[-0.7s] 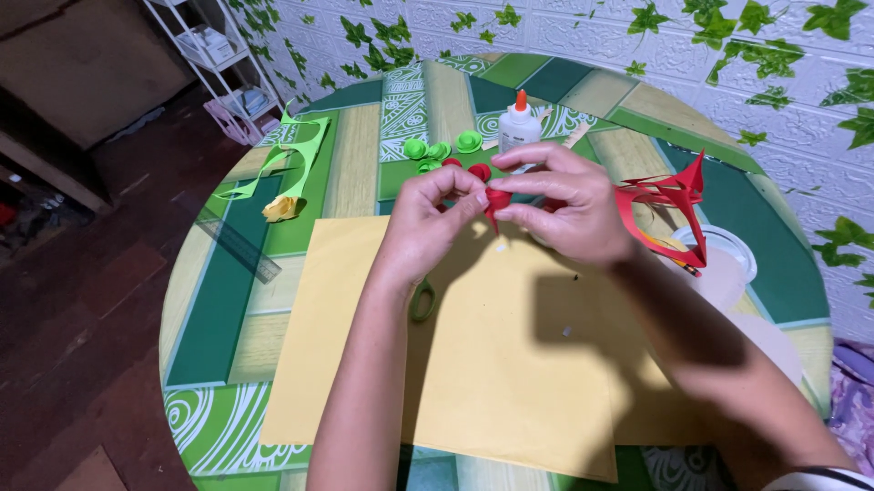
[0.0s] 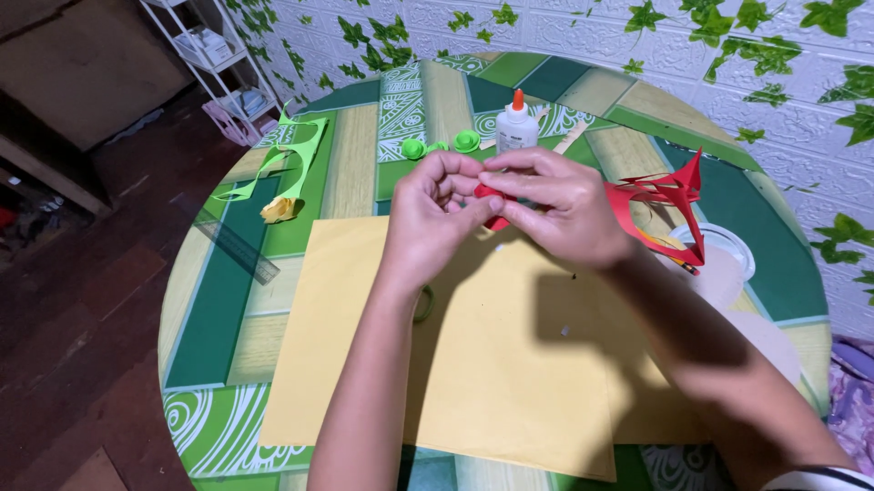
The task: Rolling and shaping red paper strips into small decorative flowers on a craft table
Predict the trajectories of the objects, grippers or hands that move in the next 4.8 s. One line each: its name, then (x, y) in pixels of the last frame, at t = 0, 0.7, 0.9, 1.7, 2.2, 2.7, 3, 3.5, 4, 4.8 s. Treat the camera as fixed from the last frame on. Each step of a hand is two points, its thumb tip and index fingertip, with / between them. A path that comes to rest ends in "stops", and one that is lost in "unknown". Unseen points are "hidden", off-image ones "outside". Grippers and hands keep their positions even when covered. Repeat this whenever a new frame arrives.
red rolled paper flower: (492, 205) (489, 190) (493, 190) (500, 188) (505, 200) (495, 187) (494, 174) (498, 174) (483, 180) (482, 213)
left hand: (506, 207)/(488, 172) (492, 184)/(477, 173) (491, 185)/(479, 179) (497, 191)/(490, 186) (497, 204)/(491, 200) (484, 188)/(480, 192) (493, 186)/(489, 185) (491, 181)/(487, 177) (482, 191)/(478, 191) (482, 222)/(474, 217)
right hand: (488, 201)/(481, 180) (496, 194)/(492, 173) (498, 185)/(495, 172) (509, 174)/(489, 174) (509, 187)/(506, 150) (512, 192)/(508, 151) (501, 191)/(510, 165) (496, 190)/(508, 163) (501, 187)/(493, 172) (486, 210)/(485, 203)

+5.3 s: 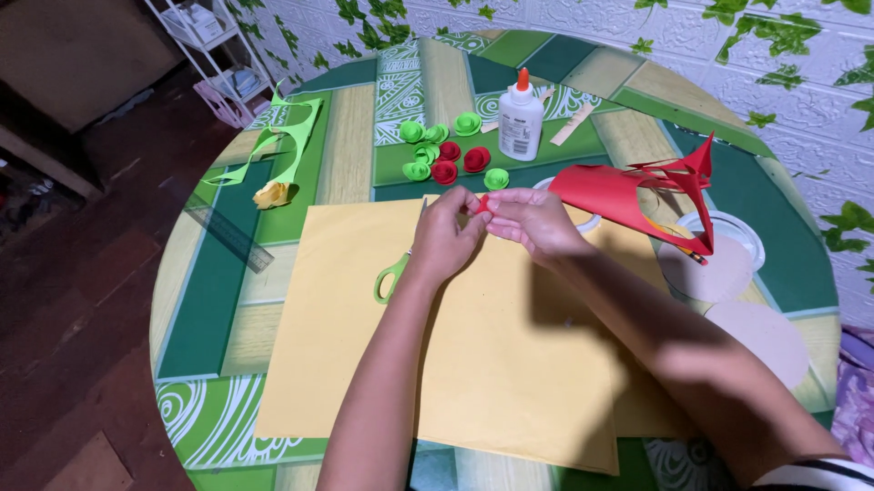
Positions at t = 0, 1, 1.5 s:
red rolled paper flower: (483, 205) (482, 235) (481, 233)
left hand: (488, 216)/(478, 214) (473, 237)/(474, 232) (468, 236)/(473, 225)
right hand: (490, 204)/(488, 197) (493, 229)/(486, 218) (494, 233)/(488, 219)

